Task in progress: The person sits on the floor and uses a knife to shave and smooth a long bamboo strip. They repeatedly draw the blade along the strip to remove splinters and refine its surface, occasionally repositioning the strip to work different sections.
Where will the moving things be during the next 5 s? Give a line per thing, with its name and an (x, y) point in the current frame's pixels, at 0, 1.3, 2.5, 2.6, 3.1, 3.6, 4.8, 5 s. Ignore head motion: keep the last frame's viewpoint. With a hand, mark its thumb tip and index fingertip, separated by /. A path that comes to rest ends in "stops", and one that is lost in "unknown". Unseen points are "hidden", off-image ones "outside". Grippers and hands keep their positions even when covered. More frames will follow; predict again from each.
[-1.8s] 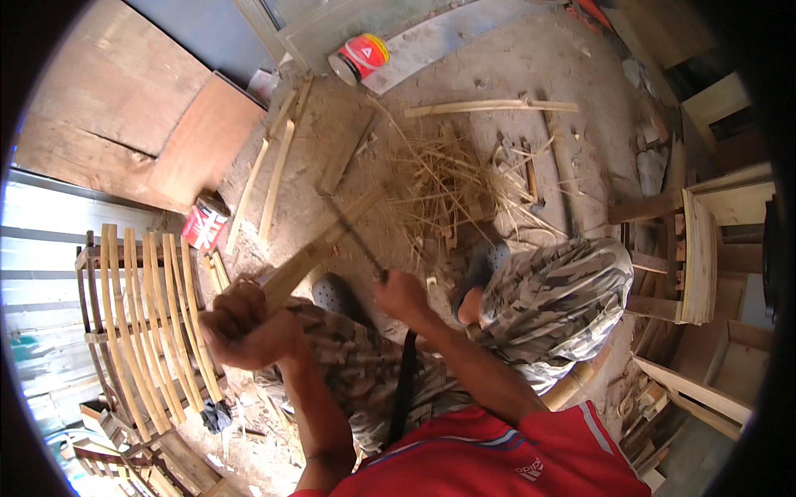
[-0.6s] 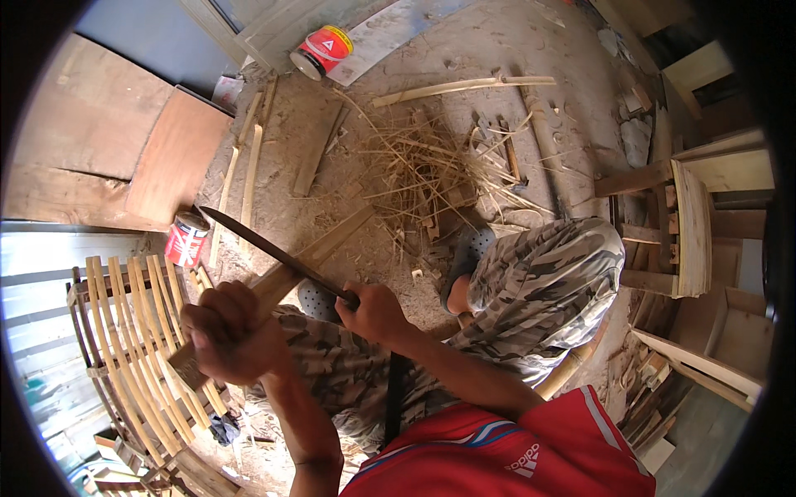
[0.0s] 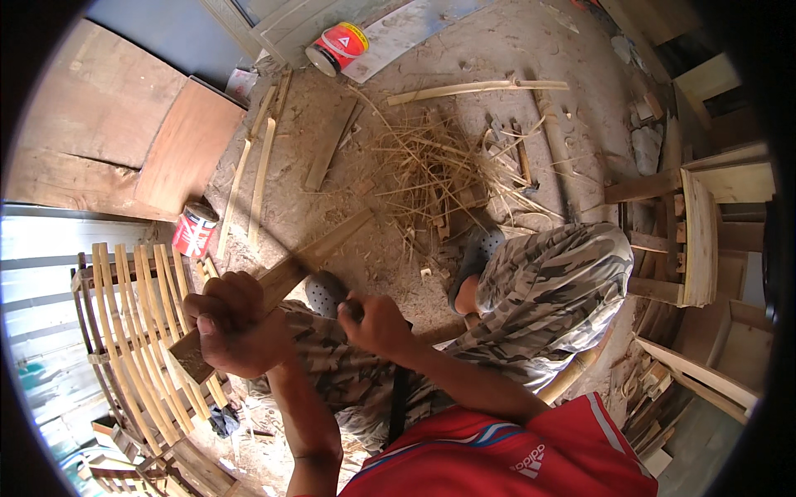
long bamboo strip: (284, 276) (286, 273) (282, 277) (281, 278) (290, 278) (282, 271) (281, 186) (269, 201)
long dark knife: (296, 258) (321, 251) (297, 264) (288, 264) (331, 250) (285, 276) (344, 236) (316, 228)
left hand: (195, 319)/(221, 327) (202, 340)/(226, 341) (184, 337)/(205, 342) (190, 339)/(210, 344) (199, 339)/(220, 340) (187, 317)/(208, 337) (173, 157)/(189, 193) (150, 177)/(168, 209)
right hand: (343, 305)/(352, 302) (357, 301)/(367, 297) (344, 319)/(356, 309) (346, 319)/(357, 307) (361, 298)/(372, 291) (351, 308)/(362, 300) (363, 263)/(375, 270) (344, 273)/(357, 274)

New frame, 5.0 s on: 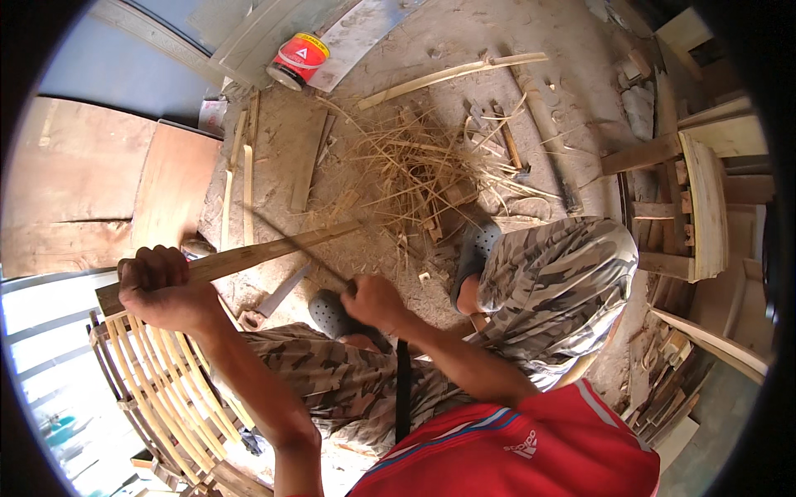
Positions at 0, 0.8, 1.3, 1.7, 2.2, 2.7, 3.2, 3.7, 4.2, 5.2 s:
long bamboo strip: (239, 258) (246, 267) (239, 266) (240, 265) (238, 272) (242, 274) (234, 287) (253, 282) (248, 283) (244, 291)
long dark knife: (306, 252) (345, 250) (315, 248) (334, 248) (331, 247) (400, 261) (289, 262) (374, 257) (314, 247) (299, 252)
left hand: (123, 265)/(148, 288) (129, 280)/(153, 301) (129, 278)/(150, 299) (129, 273)/(151, 294) (129, 284)/(151, 303) (130, 293)/(150, 309) (134, 309)/(155, 323) (142, 311)/(164, 324) (138, 326)/(166, 325) (129, 368)/(154, 321)
right hand: (340, 293)/(354, 291) (361, 283)/(373, 281) (355, 286)/(365, 283) (367, 286)/(376, 284) (370, 286)/(380, 290) (390, 290)/(398, 293) (339, 296)/(350, 292) (376, 290)/(385, 295) (348, 283)/(357, 281) (340, 297)/(349, 292)

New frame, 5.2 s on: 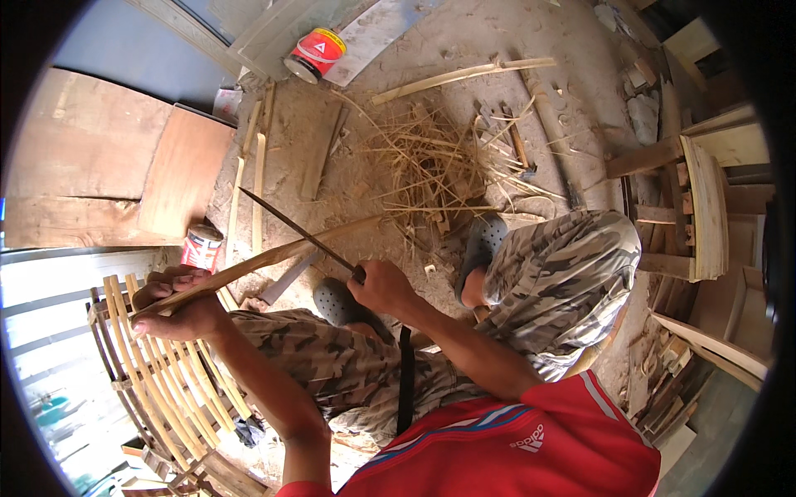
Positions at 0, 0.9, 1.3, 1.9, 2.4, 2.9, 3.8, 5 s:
long bamboo strip: (255, 262) (247, 269) (251, 264) (249, 272) (255, 277) (256, 278) (261, 266) (234, 259)
long dark knife: (308, 236) (288, 258) (358, 242) (340, 241) (324, 248) (278, 268) (367, 236) (377, 202)
left hand: (133, 331)/(162, 288) (137, 353)/(171, 303) (132, 348)/(166, 301) (134, 361)/(170, 309) (140, 378)/(174, 321) (145, 387)/(178, 322) (129, 364)/(165, 309) (146, 331)/(161, 306)
right hand: (346, 281)/(355, 277) (344, 300)/(358, 296) (380, 277)/(395, 283) (368, 282)/(377, 280) (359, 292)/(367, 289) (336, 305)/(343, 299) (385, 278)/(396, 283) (387, 253)/(400, 265)

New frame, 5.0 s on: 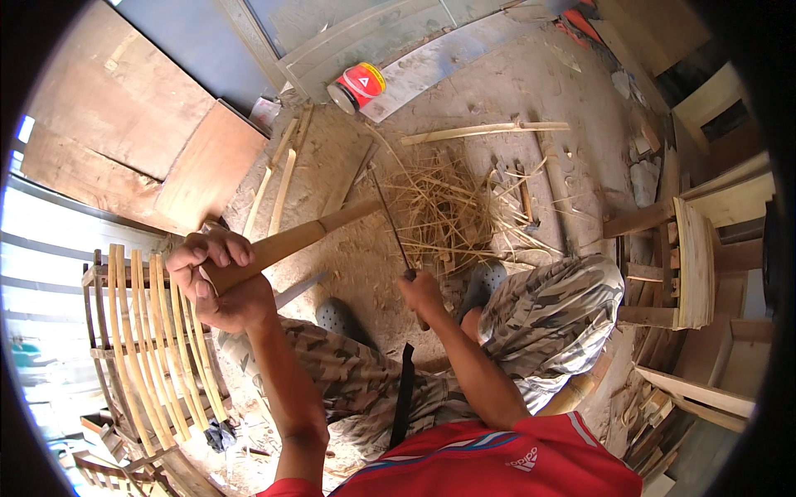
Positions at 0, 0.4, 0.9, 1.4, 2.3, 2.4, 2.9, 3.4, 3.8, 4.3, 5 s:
long bamboo strip: (292, 240) (296, 248) (292, 250) (298, 249) (305, 248) (301, 252) (314, 242) (294, 242) (291, 239) (281, 237) (276, 234)
long dark knife: (396, 232) (326, 260) (314, 251) (342, 226) (324, 231) (299, 246) (340, 248) (279, 251) (314, 245) (301, 231) (389, 243)
left hand: (189, 282)/(205, 267) (196, 288)/(215, 295) (191, 288)/(216, 296) (207, 304)/(227, 305) (199, 317)/(220, 309) (197, 322)/(218, 314) (205, 308)/(222, 302) (155, 287)/(191, 299) (145, 287)/(183, 297) (138, 289)/(176, 292) (128, 283)/(170, 288)
right hand: (397, 281)/(408, 293) (342, 302)/(353, 302) (352, 299)/(363, 301) (367, 279)/(379, 281) (348, 286)/(358, 285) (342, 296)/(353, 294) (354, 281)/(364, 277) (324, 296)/(334, 294) (345, 282)/(354, 277) (327, 273)/(336, 272) (390, 272)/(397, 282)

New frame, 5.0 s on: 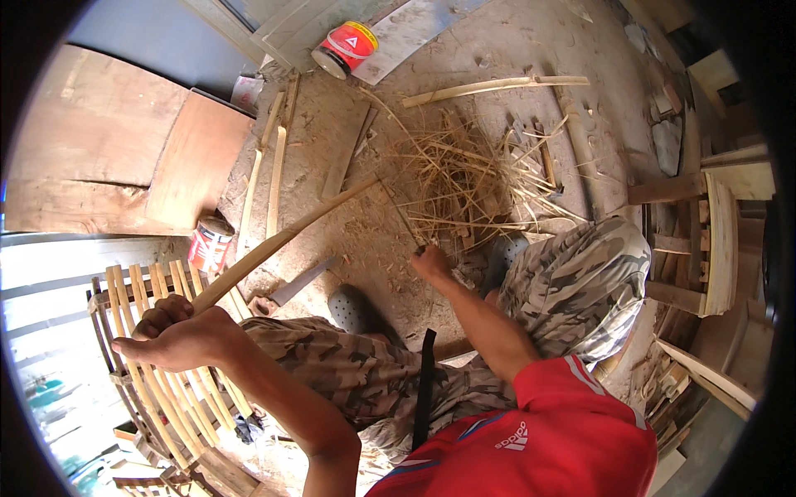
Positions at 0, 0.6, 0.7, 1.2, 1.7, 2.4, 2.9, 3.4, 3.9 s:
long bamboo strip: (266, 248) (263, 248) (264, 254) (267, 263) (253, 255) (256, 273) (265, 265) (259, 264) (267, 268)
long dark knife: (402, 217) (303, 221) (272, 242) (411, 216) (302, 234) (415, 234) (268, 259) (405, 238) (251, 254)
left hand: (114, 346)/(159, 340) (119, 345)/(159, 331) (123, 349)/(161, 337) (125, 357)/(169, 346) (115, 356)/(157, 343) (116, 341)/(145, 328) (138, 314)/(172, 315) (138, 310)/(174, 293) (132, 317)/(168, 294)
right hand: (405, 250)/(413, 259) (344, 264)/(355, 260) (331, 277)/(343, 273) (417, 247)/(426, 255) (343, 274)/(351, 272) (420, 268)/(431, 275) (322, 297)/(330, 291) (409, 267)/(418, 276) (318, 296)/(325, 286)

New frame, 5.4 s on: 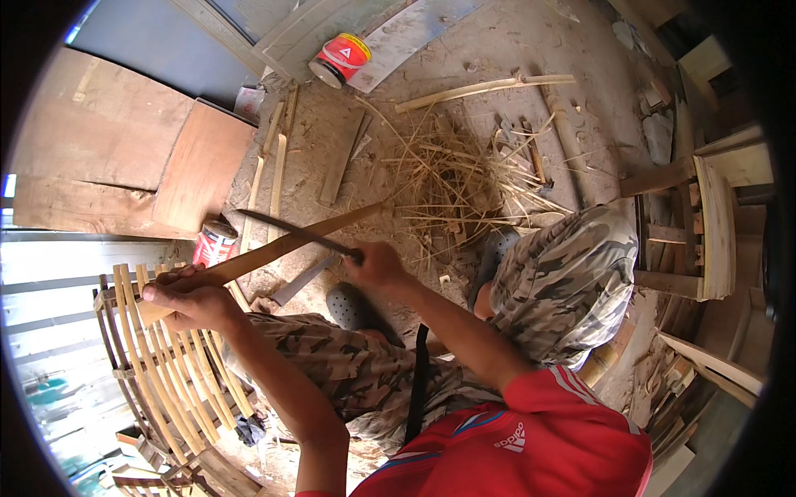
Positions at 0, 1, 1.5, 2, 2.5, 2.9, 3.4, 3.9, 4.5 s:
long dark knife: (306, 234) (318, 231) (274, 264) (249, 263) (338, 225) (355, 231) (303, 233) (383, 227) (378, 236)
left hand: (140, 295)/(174, 278) (140, 301)/(169, 276) (140, 289)/(160, 271) (145, 288)/(164, 270) (147, 281)/(166, 264) (152, 292)/(176, 272) (144, 315)/(175, 287) (146, 296)/(164, 272) (157, 282)/(166, 276)
right hand: (348, 260)/(356, 254) (336, 264)/(346, 263) (328, 297)/(338, 292) (316, 302)/(327, 294) (368, 266)/(380, 268) (364, 258)/(373, 261) (350, 261)/(359, 260) (395, 265)/(407, 270) (394, 268)/(404, 270)

